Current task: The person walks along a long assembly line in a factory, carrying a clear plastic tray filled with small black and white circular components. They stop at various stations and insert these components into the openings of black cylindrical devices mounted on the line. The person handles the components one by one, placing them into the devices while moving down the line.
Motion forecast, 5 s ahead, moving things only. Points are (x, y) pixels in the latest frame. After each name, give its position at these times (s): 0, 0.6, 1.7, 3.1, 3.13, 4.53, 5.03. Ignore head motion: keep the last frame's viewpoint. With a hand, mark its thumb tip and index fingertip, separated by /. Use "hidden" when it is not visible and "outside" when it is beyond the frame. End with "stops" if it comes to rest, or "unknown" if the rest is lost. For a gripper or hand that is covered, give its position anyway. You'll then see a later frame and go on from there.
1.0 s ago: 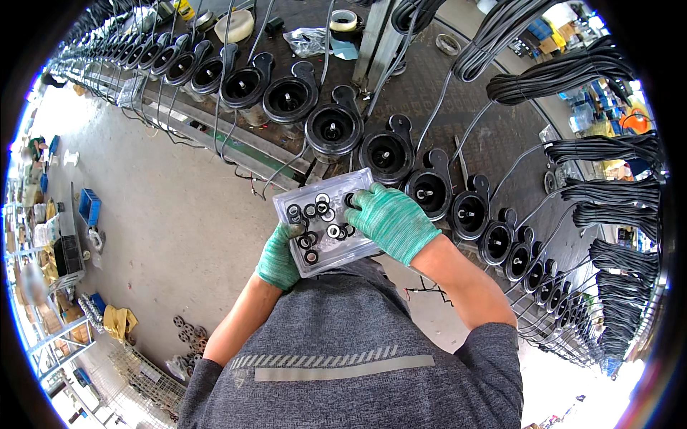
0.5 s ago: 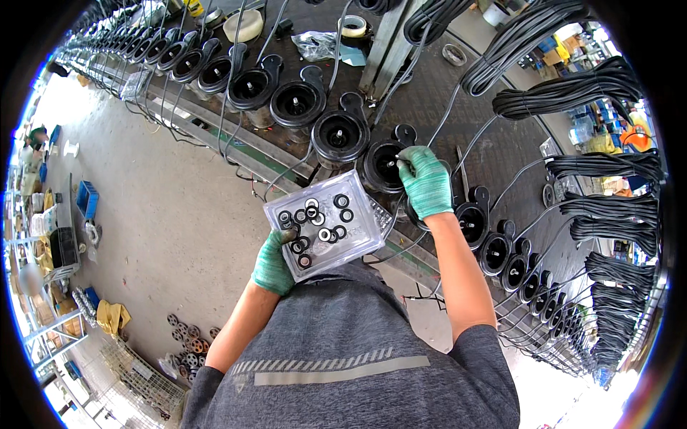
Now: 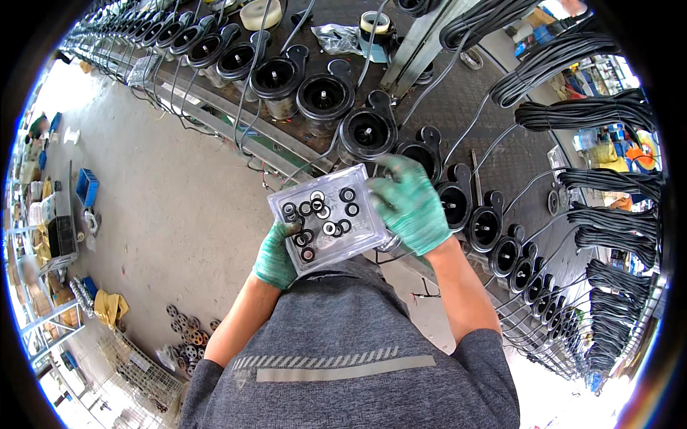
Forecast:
clear plastic tray: (327, 219) (277, 213) (263, 151) (222, 135) (220, 135) (179, 113) (179, 92)
small black and white ring: (351, 209) (351, 209) (324, 182) hidden hidden hidden hidden
small black and white ring: (347, 194) (347, 194) (347, 194) (315, 165) (315, 164) hidden hidden
small black and white ring: (343, 226) (343, 226) (343, 226) (343, 226) (343, 226) (227, 59) (233, 56)
left hand: (297, 226)/(315, 209) (246, 218)/(270, 199) (234, 150)/(256, 144) (198, 133)/(222, 125) (196, 132)/(221, 125) (156, 116)/(180, 111) (155, 96)/(177, 92)
right hand: (376, 200)/(375, 186) (346, 163)/(350, 153) (304, 152)/(296, 143) (253, 116)/(251, 108) (253, 112)/(251, 104) (232, 65)/(234, 59) (242, 72)/(237, 61)

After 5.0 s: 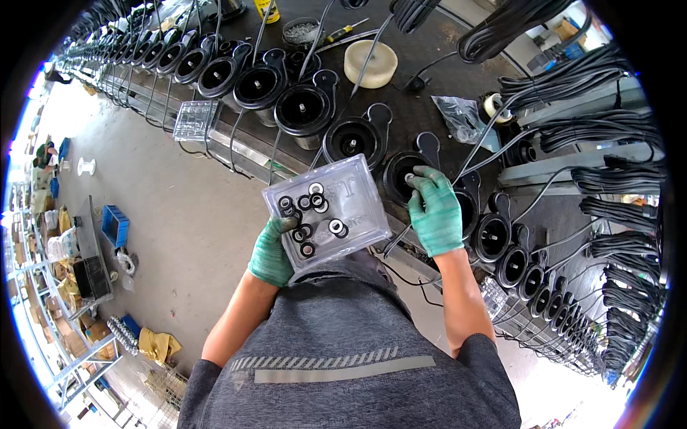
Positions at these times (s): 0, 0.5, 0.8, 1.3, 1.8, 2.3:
clear plastic tray: (326, 212) (313, 195) (274, 191) (256, 180) (243, 181) (224, 175)
small black and white ring: (336, 225) (326, 201) (360, 144) (343, 141) (343, 141) hidden
small black and white ring: (341, 231) (341, 231) (341, 231) (341, 231) (289, 164) (325, 111)
left hand: (292, 220)/(311, 203) (281, 199)/(302, 185) (243, 198)/(264, 185) (227, 186)/(247, 173) (216, 189)/(239, 175) (197, 184)/(219, 172)
right hand: (415, 197)/(409, 181) (339, 208)/(337, 194) (363, 146)/(366, 139) (306, 181)/(295, 170) (282, 175)/(282, 171) (324, 116)/(320, 107)

